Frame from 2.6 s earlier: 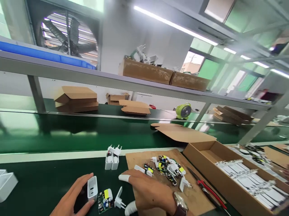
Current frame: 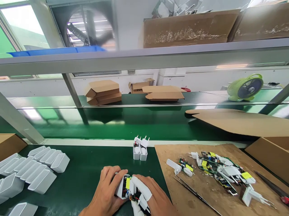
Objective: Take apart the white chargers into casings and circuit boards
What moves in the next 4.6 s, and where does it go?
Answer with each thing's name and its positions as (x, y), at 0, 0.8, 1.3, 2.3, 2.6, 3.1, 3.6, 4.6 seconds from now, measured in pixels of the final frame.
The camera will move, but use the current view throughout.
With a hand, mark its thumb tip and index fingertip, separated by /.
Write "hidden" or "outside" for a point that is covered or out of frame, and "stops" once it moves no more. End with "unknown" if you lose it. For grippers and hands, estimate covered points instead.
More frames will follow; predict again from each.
white charger casing: (122, 187) (126, 194) (125, 183) (133, 176) (132, 173) (132, 178) (132, 179) (131, 188)
circuit board with white plug cap: (130, 188) (132, 198) (127, 182) (134, 173) (135, 168) (134, 175) (133, 175) (134, 181)
left hand: (126, 186)/(127, 171) (128, 190)/(132, 175) (124, 191)/(126, 168) (102, 162)/(107, 156) (106, 164)/(111, 158) (112, 171)/(116, 163) (114, 176)/(118, 164) (132, 197)/(125, 170)
right hand: (145, 200)/(134, 181) (136, 204)/(129, 182) (140, 197)/(127, 189) (148, 185)/(135, 181) (145, 180)/(133, 174) (144, 185)/(132, 178) (144, 185)/(132, 181) (134, 183)/(129, 180)

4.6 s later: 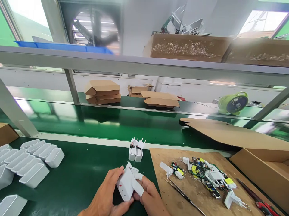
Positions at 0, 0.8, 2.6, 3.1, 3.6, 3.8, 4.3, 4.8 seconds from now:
white charger casing: (126, 186) (125, 182) (128, 154) stops
circuit board with white plug cap: (129, 179) (126, 176) (129, 146) stops
white charger casing: (12, 207) (12, 207) hidden hidden (116, 177) (117, 177) (118, 179) (120, 179)
circuit board with white plug cap: (177, 170) (177, 170) (179, 181) (158, 183) (136, 186) (137, 184) (135, 177) (130, 181)
right hand: (130, 181)/(124, 178) (127, 191)/(128, 177) (185, 193)/(176, 177) unknown

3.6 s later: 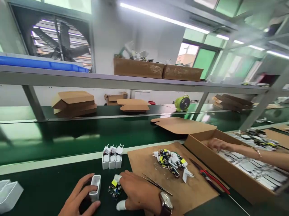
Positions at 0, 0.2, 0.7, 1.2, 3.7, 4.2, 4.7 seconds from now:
white charger casing: (95, 187) (96, 186) (97, 188) (98, 186) hidden hidden (106, 185)
circuit board with white plug cap: (116, 188) (115, 186) (112, 177) (107, 182) hidden hidden (107, 180)
left hand: (95, 199)/(96, 190) (96, 196)/(99, 189) (96, 198)/(95, 171) (95, 193)/(95, 170) unknown
right hand: (120, 204)/(117, 185) (124, 196)/(112, 178) (123, 188)/(113, 172) (118, 192)/(111, 175) unknown

